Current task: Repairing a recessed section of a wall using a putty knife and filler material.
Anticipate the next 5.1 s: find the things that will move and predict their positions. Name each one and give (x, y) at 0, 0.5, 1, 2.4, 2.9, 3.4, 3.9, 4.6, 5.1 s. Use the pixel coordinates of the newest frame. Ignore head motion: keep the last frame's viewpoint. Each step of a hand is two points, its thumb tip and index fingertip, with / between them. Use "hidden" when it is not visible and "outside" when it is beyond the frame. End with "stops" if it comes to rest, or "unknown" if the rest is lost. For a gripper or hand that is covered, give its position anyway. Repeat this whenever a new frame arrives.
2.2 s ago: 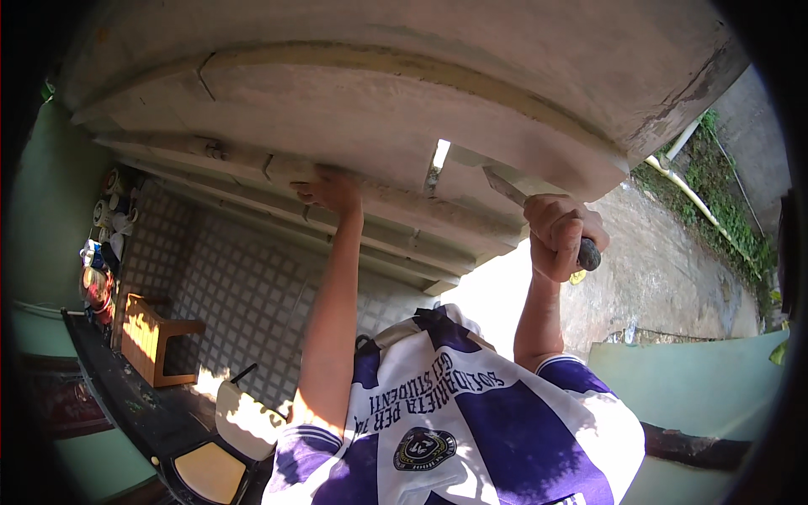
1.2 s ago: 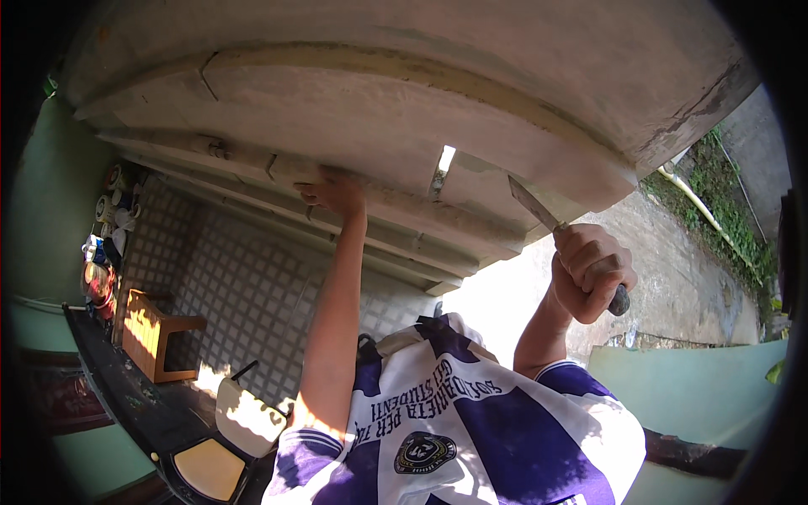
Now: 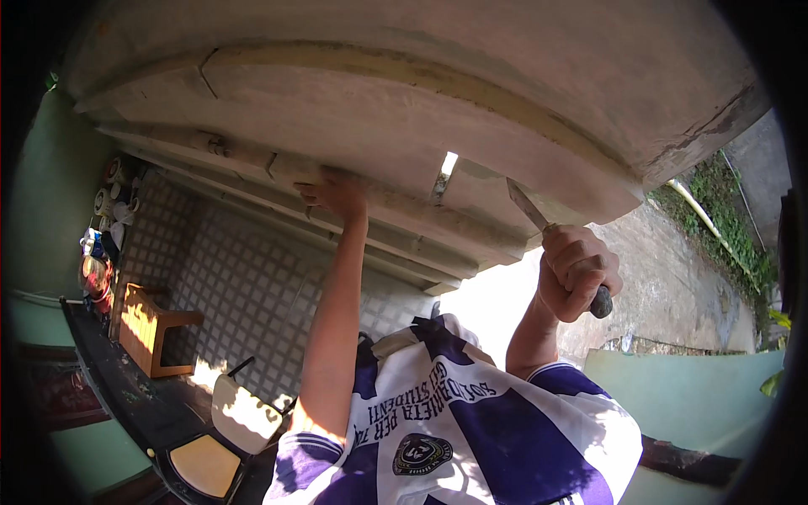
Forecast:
putty knife with dark handle: (544, 227) (551, 226) (555, 227) (541, 222) (521, 216) (536, 219) (539, 221) (557, 226) (546, 222)
right hand: (599, 268)/(575, 286) (615, 273)/(584, 282) (620, 272)/(587, 284) (608, 258)/(577, 274) (579, 240)/(559, 265) (592, 249)/(567, 270) (609, 269)/(580, 284) (618, 270)/(587, 280) (603, 264)/(575, 273)

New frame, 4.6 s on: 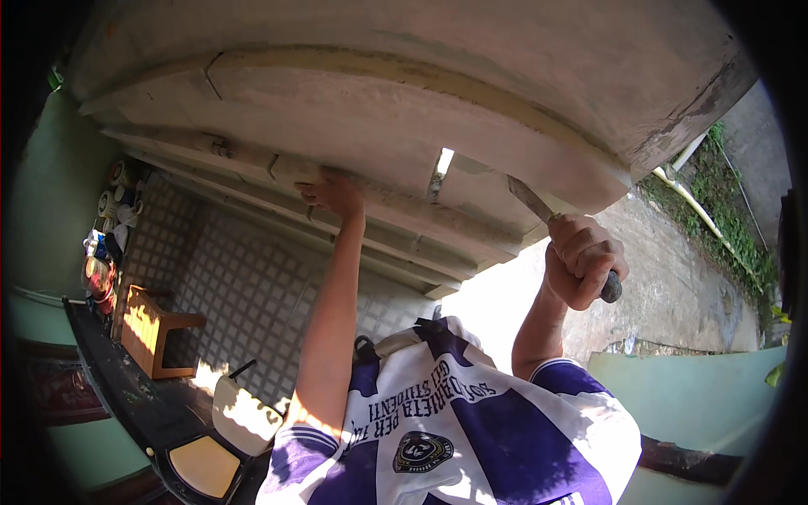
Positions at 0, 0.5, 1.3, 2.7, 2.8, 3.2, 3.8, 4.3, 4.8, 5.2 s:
putty knife with dark handle: (547, 216) (535, 212) (543, 221) (536, 214) (541, 219) (535, 213) (533, 212) stops
right hand: (608, 257)/(580, 270) (593, 250)/(567, 263) (609, 263)/(580, 279) (601, 249)/(572, 266) (607, 252)/(577, 269) (601, 243)/(573, 264) (599, 243)/(572, 263) (595, 247)/(568, 266) (576, 235)/(558, 259) (590, 256)/(566, 269)

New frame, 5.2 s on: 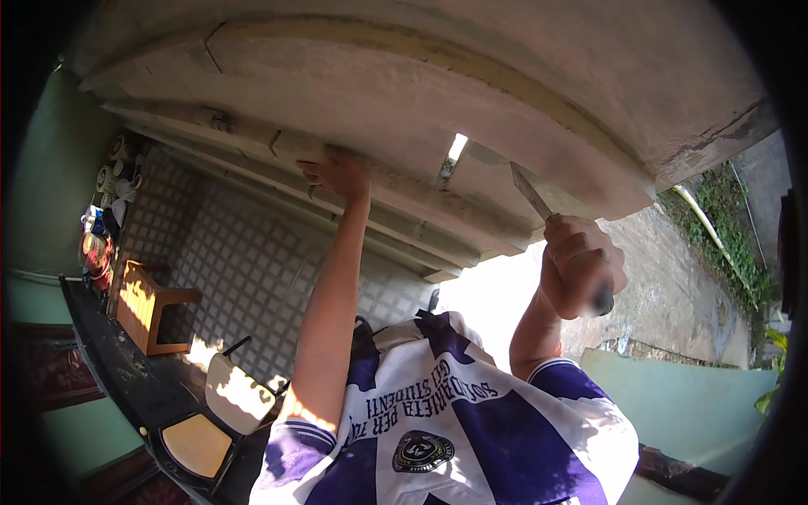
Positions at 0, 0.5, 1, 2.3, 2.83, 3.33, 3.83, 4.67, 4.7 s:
putty knife with dark handle: (547, 215) (547, 215) (546, 211) (537, 211) (536, 209) (535, 207) (535, 205) (523, 205) (523, 205)
right hand: (609, 269)/(579, 276) (609, 260)/(580, 278) (609, 255)/(579, 270) (592, 259)/(566, 270) (587, 250)/(563, 268) (587, 240)/(563, 266) stops

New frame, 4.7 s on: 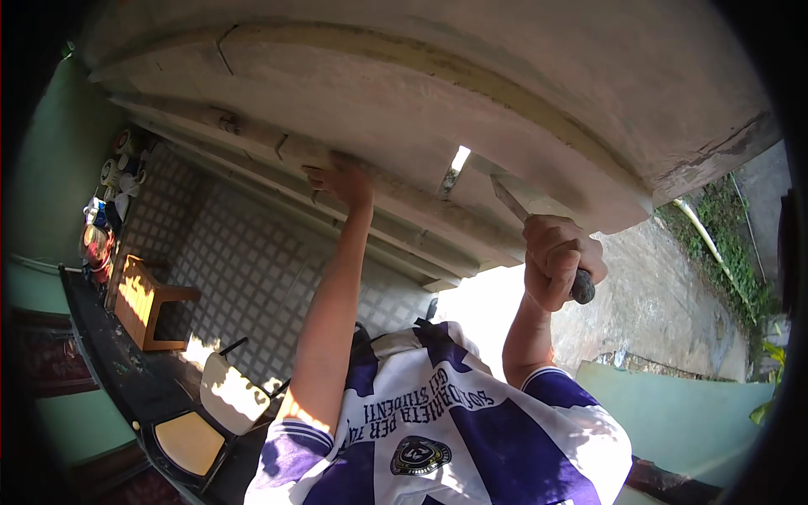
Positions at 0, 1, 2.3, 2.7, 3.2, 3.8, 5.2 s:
putty knife with dark handle: (523, 217) (520, 217) (532, 221) (524, 219) (555, 234) (522, 214) (541, 226)
right hand: (582, 248)/(563, 275) (568, 239)/(548, 266) (583, 258)/(558, 278) (573, 271)/(548, 278) (603, 284)/(575, 290) (578, 236)/(557, 264) (595, 268)/(568, 280)

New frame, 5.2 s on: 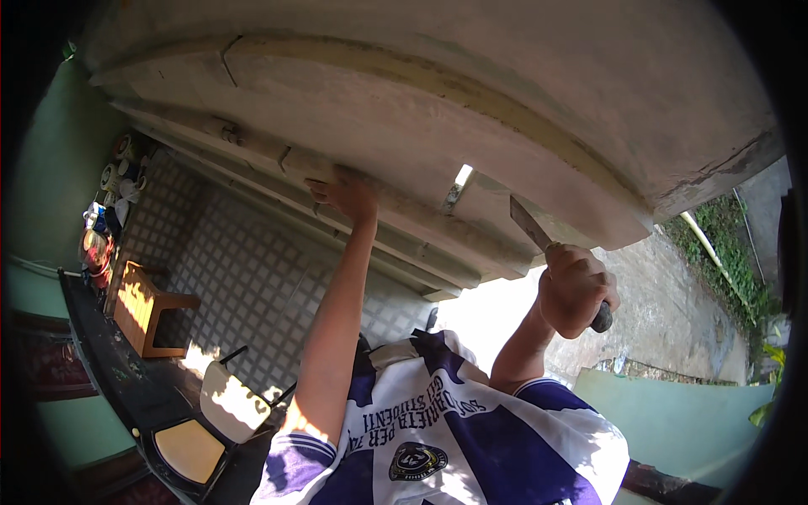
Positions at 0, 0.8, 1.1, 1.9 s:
putty knife with dark handle: (545, 245) (514, 237) (530, 234) (522, 235)
right hand: (598, 286)/(571, 297) (566, 261)/(545, 282) (584, 274)/(557, 291) (577, 273)/(551, 290)

